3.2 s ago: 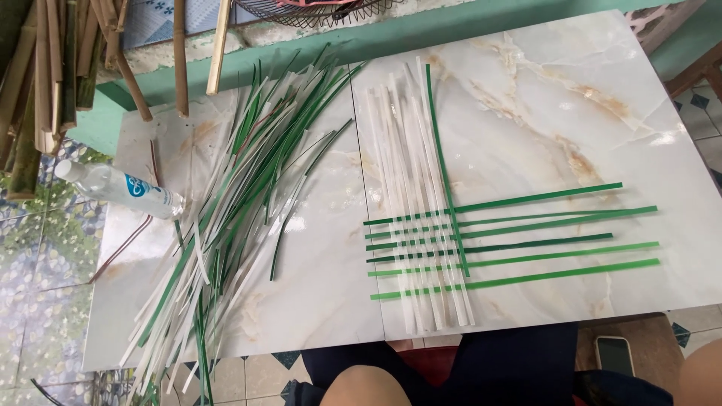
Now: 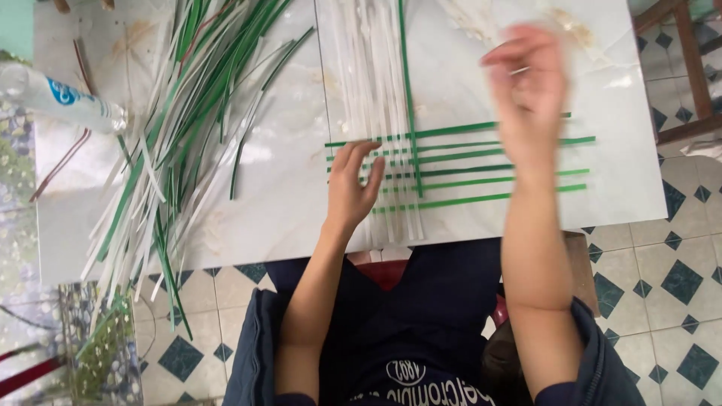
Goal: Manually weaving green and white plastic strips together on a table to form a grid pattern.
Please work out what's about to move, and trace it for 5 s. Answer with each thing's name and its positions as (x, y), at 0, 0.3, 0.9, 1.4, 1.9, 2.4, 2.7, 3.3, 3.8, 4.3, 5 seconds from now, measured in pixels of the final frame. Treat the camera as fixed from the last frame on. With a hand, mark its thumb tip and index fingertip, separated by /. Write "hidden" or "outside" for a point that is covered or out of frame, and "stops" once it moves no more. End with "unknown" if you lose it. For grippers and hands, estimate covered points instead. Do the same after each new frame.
green plastic strip: (407, 77) (404, 76) (420, 67) (433, 151) (517, 143) (524, 94) (511, 98) (512, 95) (508, 94) (506, 96) (496, 99)
left hand: (381, 158)/(380, 145) (399, 143)/(397, 115) (400, 145)/(400, 118) (329, 154)/(343, 121) (376, 125)/(408, 140) (418, 141)/(408, 115) stops
right hand: (506, 69)/(517, 38) (399, 125)/(416, 133) (427, 106)/(433, 114) (490, 154)/(488, 155) (436, 129)/(451, 145) (456, 73)/(475, 93) (442, 76)/(465, 96) (437, 83)/(469, 100) (431, 84)/(460, 100) (429, 89)/(459, 103) (420, 85)/(449, 102)

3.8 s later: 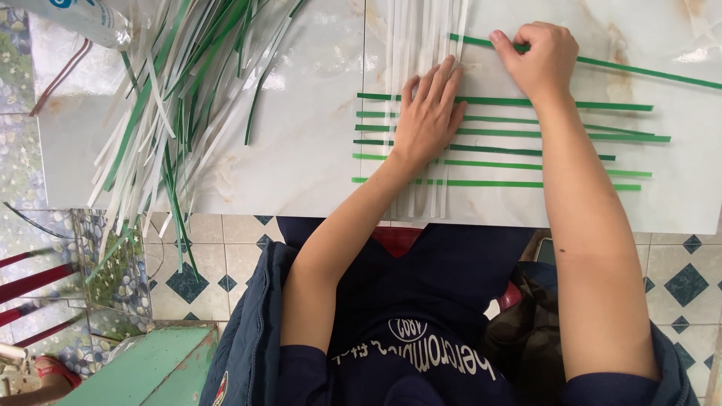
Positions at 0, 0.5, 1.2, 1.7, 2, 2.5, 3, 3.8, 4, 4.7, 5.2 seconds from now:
green plastic strip: (590, 61) (586, 62) (574, 65) (572, 63) (578, 68) (578, 71) (574, 65) (568, 65) (564, 59) (569, 51) (563, 50)
left hand: (464, 101)/(459, 70) (465, 100)/(457, 75) (462, 100)/(456, 74) (463, 101)/(455, 73) (462, 102)/(456, 69) (462, 101)/(456, 69) (461, 101)/(457, 69) (462, 99)/(452, 66) (463, 99)/(452, 66) (452, 92)/(440, 60) (453, 92)/(442, 58)
right hand: (493, 31)/(524, 58) (488, 38)/(522, 62) (479, 31)/(511, 59) (470, 40)/(503, 61) (475, 35)/(503, 56) (478, 33)/(494, 47) (483, 51)/(485, 46) (475, 54)/(476, 47) (475, 44)/(472, 43) stops

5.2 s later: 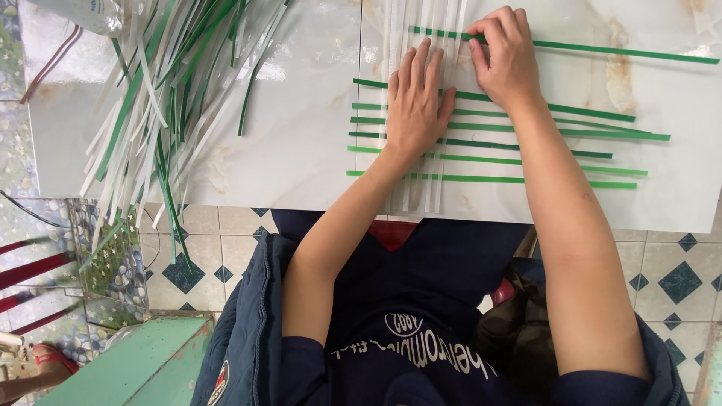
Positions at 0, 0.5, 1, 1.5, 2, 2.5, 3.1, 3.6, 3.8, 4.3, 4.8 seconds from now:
green plastic strip: (563, 46) (556, 46) (554, 46) (558, 48) (559, 43) (560, 47) (546, 46) (544, 45) (544, 43) (537, 50) (529, 60)
left hand: (451, 87)/(441, 52) (451, 88)/(440, 54) (451, 89)/(439, 59) (418, 66)/(421, 45) (394, 45)/(394, 24) (394, 32)/(396, 29) (397, 39)/(392, 26) (396, 45)/(399, 14) (396, 45)/(401, 20) (383, 29)/(397, 23) (382, 29)/(396, 20)

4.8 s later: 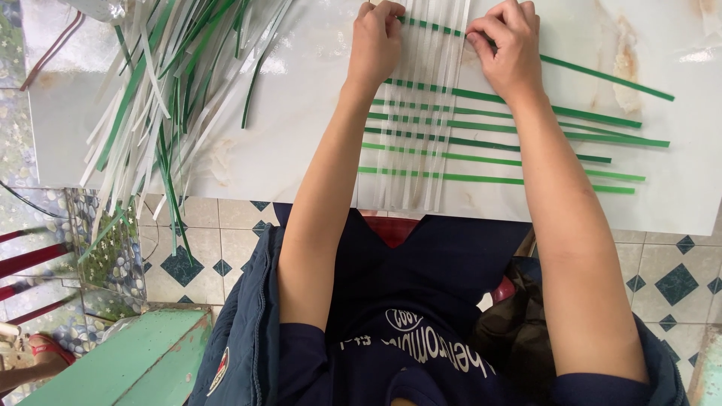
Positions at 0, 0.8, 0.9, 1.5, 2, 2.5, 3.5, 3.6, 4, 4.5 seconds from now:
green plastic strip: (537, 55) (534, 44) (524, 49) (518, 43) (513, 44) (517, 41) (511, 68) stops
left hand: (388, 21)/(403, 12) (434, 83)/(437, 69) (436, 82)/(438, 67) (435, 80)/(438, 65) (440, 76)/(443, 61) (424, 67)/(403, 24) (420, 75)/(399, 54) (419, 75)/(400, 56) (418, 74)/(399, 55) (419, 75)/(399, 47)
right hand: (472, 28)/(470, 32) (493, 35)/(483, 33) (484, 36)/(476, 35) (496, 37)/(487, 36) (482, 42)/(482, 36) (470, 61)/(485, 37) (459, 65)/(481, 63) stops

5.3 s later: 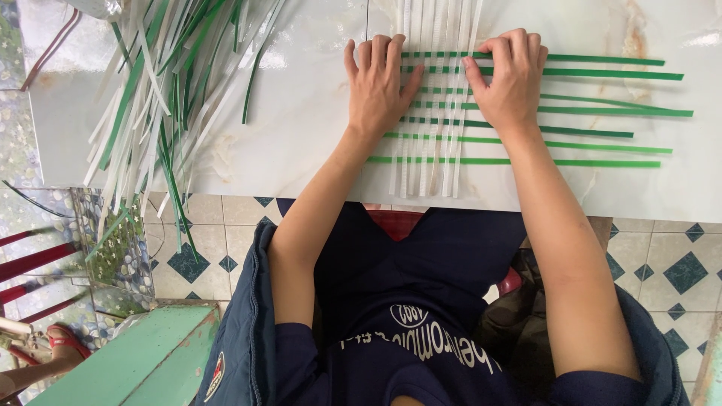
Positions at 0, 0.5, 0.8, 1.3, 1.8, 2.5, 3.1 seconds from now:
left hand: (420, 64)/(399, 41) (419, 64)/(400, 42) (418, 64)/(400, 42) (417, 63)/(400, 43) (416, 64)/(399, 44) (416, 64)/(399, 42) (410, 90)/(398, 57)
right hand: (467, 55)/(484, 54) (467, 56)/(483, 52) (470, 55)/(483, 49) (470, 55)/(484, 50) (470, 56)/(485, 52) (473, 56)/(485, 53) (483, 91)/(494, 62)

